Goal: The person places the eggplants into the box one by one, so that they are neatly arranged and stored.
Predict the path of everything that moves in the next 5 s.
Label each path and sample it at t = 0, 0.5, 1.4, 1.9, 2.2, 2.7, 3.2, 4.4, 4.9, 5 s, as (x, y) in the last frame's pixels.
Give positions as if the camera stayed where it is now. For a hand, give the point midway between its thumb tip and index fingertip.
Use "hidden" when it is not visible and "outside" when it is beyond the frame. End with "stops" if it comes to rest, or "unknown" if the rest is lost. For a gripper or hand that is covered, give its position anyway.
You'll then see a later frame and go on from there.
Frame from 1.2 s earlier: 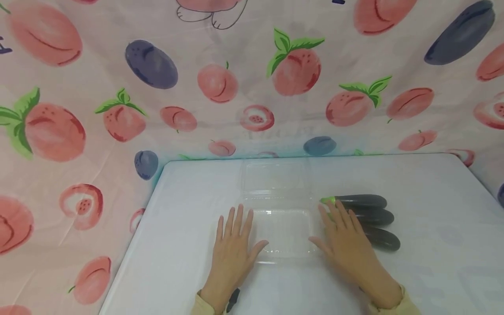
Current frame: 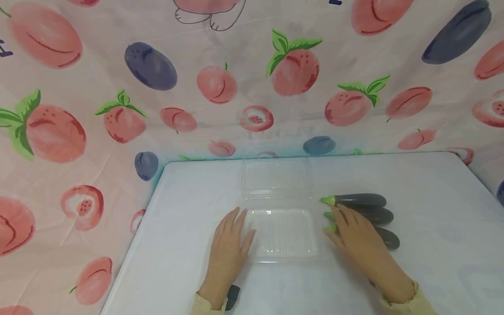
dark eggplant with green stem: (365, 234) (365, 234) (364, 235) (364, 236) (364, 235) (365, 235) (366, 233) (366, 223) stops
left hand: (251, 220) (248, 217) (242, 214) stops
right hand: (330, 218) (339, 219) (346, 229) (353, 229) (352, 228) (351, 228) (351, 229) (353, 222) (352, 219) (350, 218)

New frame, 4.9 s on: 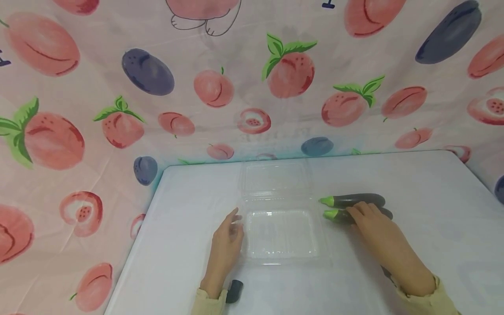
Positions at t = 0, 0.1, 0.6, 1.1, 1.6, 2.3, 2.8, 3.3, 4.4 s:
dark eggplant with green stem: (364, 220) (363, 220) (352, 217) (340, 214) (329, 213) (316, 212) (306, 210) (295, 210) (283, 214)
right hand: (351, 219) (348, 218) (338, 214) (327, 211) (318, 208) (305, 209) (296, 208) (286, 209) (275, 212)

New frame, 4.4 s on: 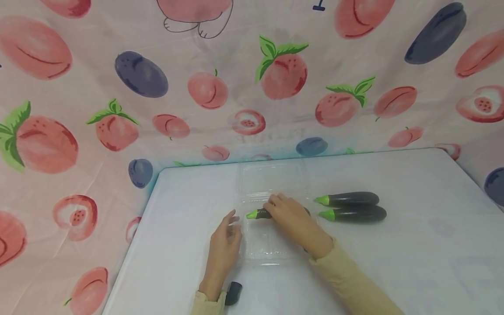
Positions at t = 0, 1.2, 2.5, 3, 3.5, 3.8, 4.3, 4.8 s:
right hand: (271, 212) (268, 214) (265, 216) (265, 216) (271, 213) (273, 215) (281, 216) (292, 211)

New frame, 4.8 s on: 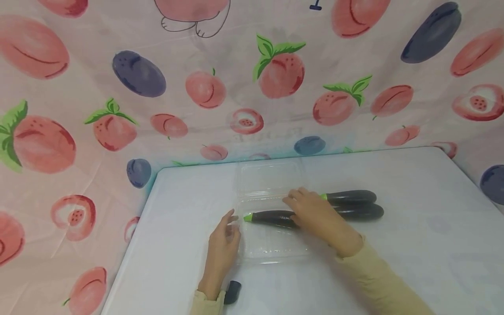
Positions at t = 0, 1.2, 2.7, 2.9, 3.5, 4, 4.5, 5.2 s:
right hand: (290, 210) (311, 204) (331, 211) (332, 213) (334, 212) (332, 210) (332, 205) (335, 203)

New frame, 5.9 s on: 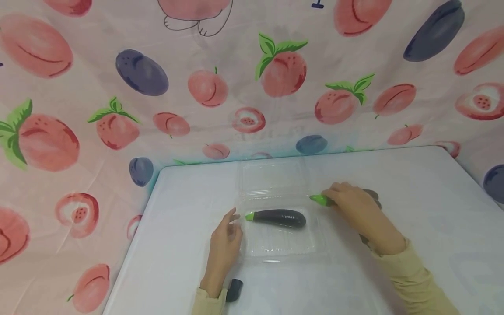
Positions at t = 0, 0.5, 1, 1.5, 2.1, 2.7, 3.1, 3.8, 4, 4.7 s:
dark eggplant with green stem: (346, 202) (334, 203) (323, 204) (315, 205) (305, 208) (295, 211) (290, 215) (286, 222) stops
right hand: (329, 201) (317, 202) (306, 205) (298, 209) (288, 212) (278, 217) (274, 220) (270, 226) stops

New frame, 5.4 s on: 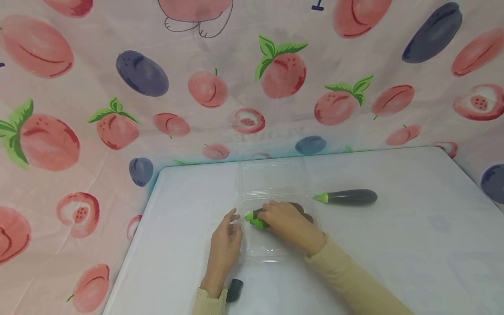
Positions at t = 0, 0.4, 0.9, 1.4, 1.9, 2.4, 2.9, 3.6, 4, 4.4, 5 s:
right hand: (266, 224) (265, 227) (264, 229) (264, 229) (265, 227) (268, 225) (272, 223) (284, 218) (292, 216) (297, 214) (305, 210)

